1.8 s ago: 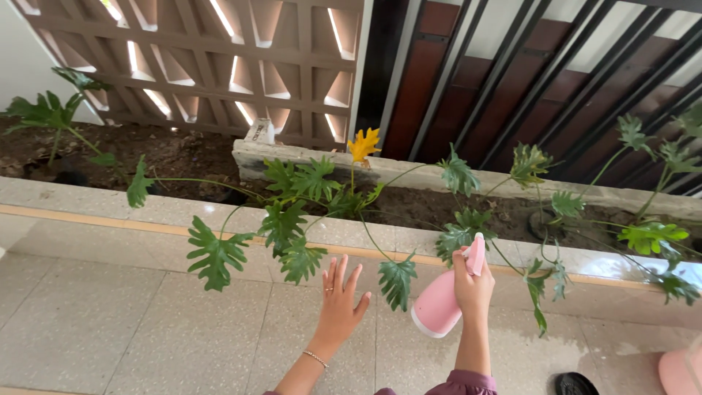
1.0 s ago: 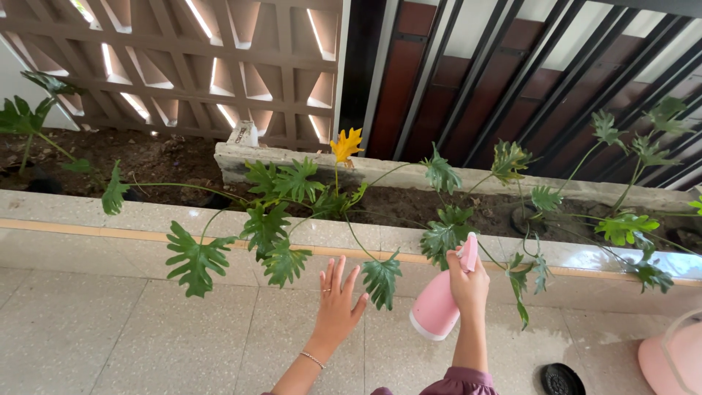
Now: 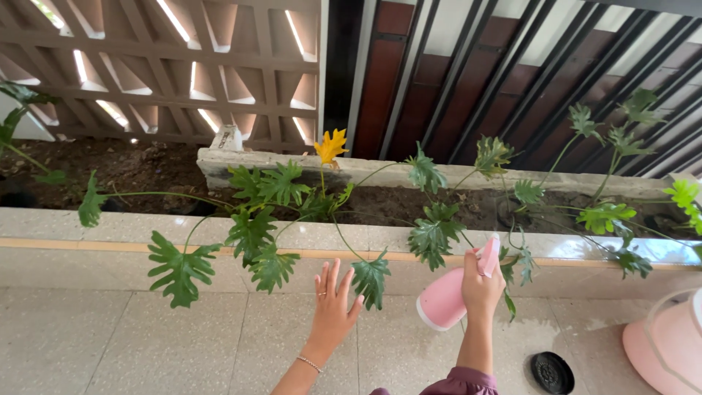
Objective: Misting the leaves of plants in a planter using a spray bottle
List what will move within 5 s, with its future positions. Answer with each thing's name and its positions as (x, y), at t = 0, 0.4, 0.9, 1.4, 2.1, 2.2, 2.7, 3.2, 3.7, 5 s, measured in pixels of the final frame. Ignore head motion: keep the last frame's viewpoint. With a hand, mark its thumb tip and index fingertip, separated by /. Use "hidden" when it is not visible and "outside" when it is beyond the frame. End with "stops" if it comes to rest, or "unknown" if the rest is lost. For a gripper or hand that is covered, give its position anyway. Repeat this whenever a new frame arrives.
pink spray bottle: (449, 295) (441, 290) (423, 289) (434, 337) (535, 349) (560, 343) (650, 266) (685, 257) (675, 307) outside
left hand: (361, 295)/(353, 270) (355, 296)/(334, 264) (335, 309)/(314, 279) (353, 367)/(332, 341) (438, 364)/(423, 335) (460, 354)/(443, 323) (538, 308)/(523, 280) (576, 302)/(564, 274) (608, 311)/(595, 281) (600, 310)/(587, 281)
right hand: (473, 255)/(469, 255) (460, 248)/(459, 244) (437, 246)/(435, 237) (436, 292)/(427, 282) (547, 304)/(531, 291) (570, 295)/(554, 283) (673, 221)/(651, 217) outside/(683, 215) (682, 262)/(660, 266) outside

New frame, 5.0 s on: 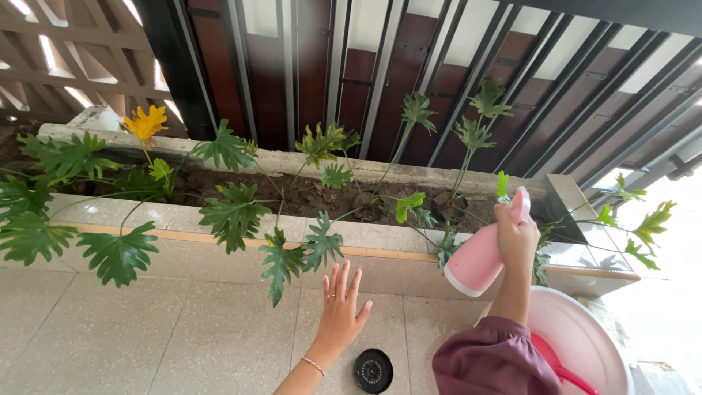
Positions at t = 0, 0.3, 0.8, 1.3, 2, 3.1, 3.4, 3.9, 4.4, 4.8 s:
pink spray bottle: (480, 257) (483, 241) (489, 297) (533, 330) (530, 318) (342, 320) (303, 335) (247, 334) (174, 361) (132, 369)
left hand: (370, 301)/(360, 270) (367, 299)/(356, 268) (379, 301)/(372, 269) (394, 309)/(389, 277) (383, 306)/(376, 274) (286, 326)/(263, 301) (263, 342)/(235, 321) (229, 350)/(195, 333) (149, 369)/(109, 353) outside/(69, 389)
right hand: (502, 206)/(500, 222) (507, 197)/(495, 201) (515, 253)/(511, 254) (573, 297)/(563, 304) (571, 285)/(599, 273) (314, 280)/(342, 281) (272, 297)/(297, 301) (222, 297)/(229, 297) (145, 322)/(154, 319) (112, 324)/(118, 320)

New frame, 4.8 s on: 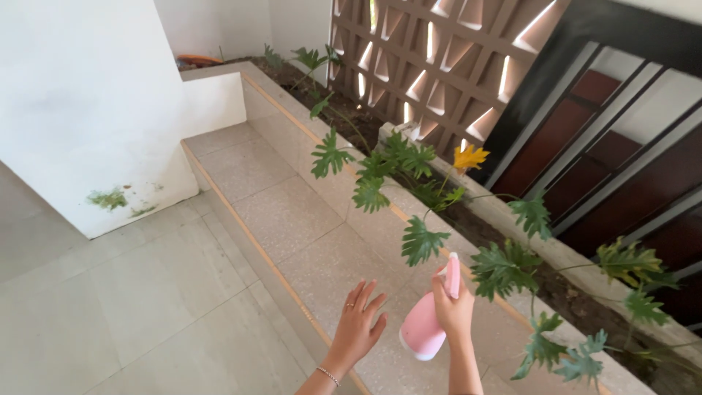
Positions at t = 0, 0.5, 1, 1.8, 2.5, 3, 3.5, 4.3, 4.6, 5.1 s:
pink spray bottle: (427, 319) (384, 284) (350, 229) (327, 186) (316, 158) (323, 161) (333, 170) (303, 150) (317, 165) (335, 181)
left hand: (385, 314)/(386, 297) (337, 287)/(337, 274) (305, 225)/(304, 215) (303, 183)/(304, 176) (298, 157)/(301, 149) (293, 147)/(297, 140) (294, 143)/(299, 138) (280, 149)/(285, 143) (285, 152)/(291, 148) (304, 155)/(306, 152)
right hand: (438, 280)/(435, 279) (390, 247)/(387, 246) (348, 197)/(352, 211) (321, 160)/(323, 167) (320, 134)/(320, 137) (329, 132)/(335, 145) (346, 137)/(362, 152) (314, 123)/(322, 130) (333, 138)/(335, 152) (355, 158)/(361, 163)

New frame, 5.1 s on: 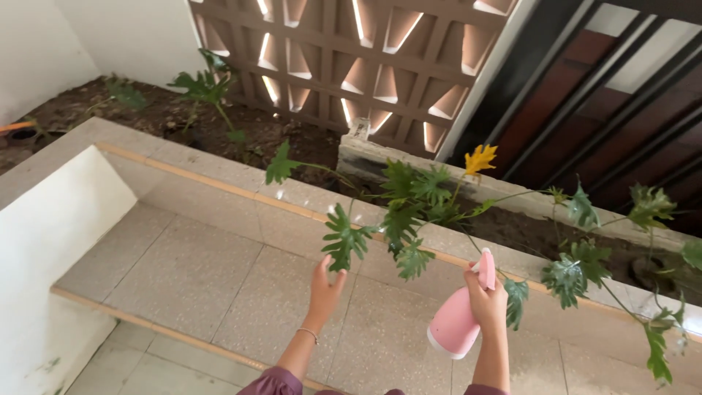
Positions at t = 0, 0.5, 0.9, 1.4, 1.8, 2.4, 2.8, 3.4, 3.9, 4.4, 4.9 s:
pink spray bottle: (458, 317) (467, 308) (464, 294) (453, 308) (441, 303) (438, 301) (440, 292) (452, 274) (460, 274) (462, 276) (458, 289)
left hand: (343, 270)/(330, 255) (344, 268)/(326, 263) (358, 265)/(356, 266) (360, 258)/(352, 251) (341, 252)/(343, 250) (340, 252)/(343, 251) (337, 254)/(338, 252) (340, 253)/(332, 253) (343, 254)/(334, 253) (345, 255)/(335, 254) (347, 258)/(337, 257)
right hand: (471, 276)/(464, 269) (468, 262)/(462, 263) (471, 252)/(471, 267) (430, 268)/(424, 272) (414, 265)/(408, 267) (409, 267)/(405, 269) (420, 251)/(428, 265) (460, 231)/(465, 225) (471, 232)/(476, 228) (476, 233)/(481, 230) (445, 251)/(451, 245)

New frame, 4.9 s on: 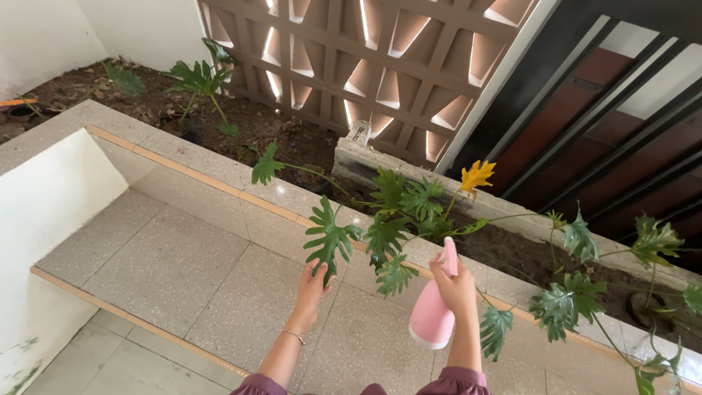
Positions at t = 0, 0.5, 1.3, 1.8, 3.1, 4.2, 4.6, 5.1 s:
pink spray bottle: (434, 306) (432, 318) (438, 310) (386, 287) (401, 307) (490, 336) (490, 334) (471, 323)
left hand: (325, 263)/(317, 261) (334, 267)/(326, 264) (328, 266)/(321, 263) (302, 271)/(299, 267) (331, 288)/(323, 268) (381, 298)/(379, 274) (376, 295)/(373, 271) (363, 293)/(358, 269)
right hand: (425, 266)/(433, 259) (434, 273)/(443, 278) (448, 264)/(460, 267) (376, 249)/(375, 246) (401, 265)/(405, 275) (532, 310)/(531, 308) (536, 309)/(536, 312) (503, 292)/(513, 297)

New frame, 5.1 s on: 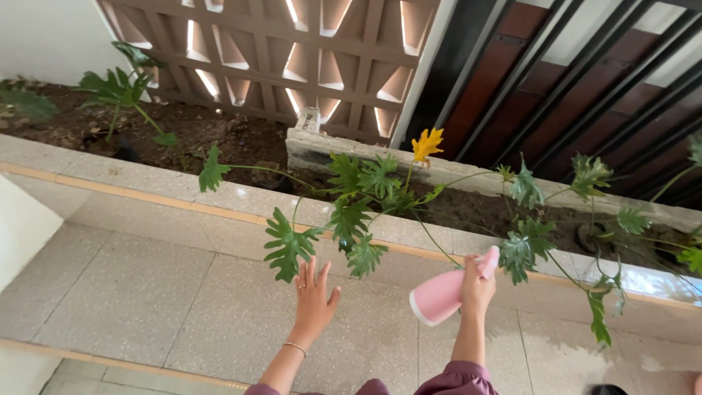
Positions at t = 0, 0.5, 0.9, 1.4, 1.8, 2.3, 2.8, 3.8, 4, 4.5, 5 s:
pink spray bottle: (444, 293) (413, 306) (380, 298) (361, 299) (345, 306) (345, 305) (342, 299) (341, 309) (352, 319) (381, 322) (381, 302)
left hand: (338, 287)/(329, 264) (319, 293)/(310, 270) (298, 302)/(286, 280) (294, 305)/(280, 284) (303, 300)/(289, 281) (302, 300)/(287, 280) (302, 301)/(288, 280) (292, 298)/(280, 284) (277, 298)/(276, 289) (283, 283)/(287, 282) (294, 281)/(299, 274)
right hand: (468, 258)/(479, 260) (389, 273)/(405, 267) (353, 262)/(358, 260) (334, 274)/(336, 258) (324, 282)/(319, 276) (326, 280)/(319, 273) (325, 274)/(318, 263) (319, 286)/(313, 281) (324, 296)/(320, 293) (354, 295)/(350, 294) (367, 268)/(362, 271)

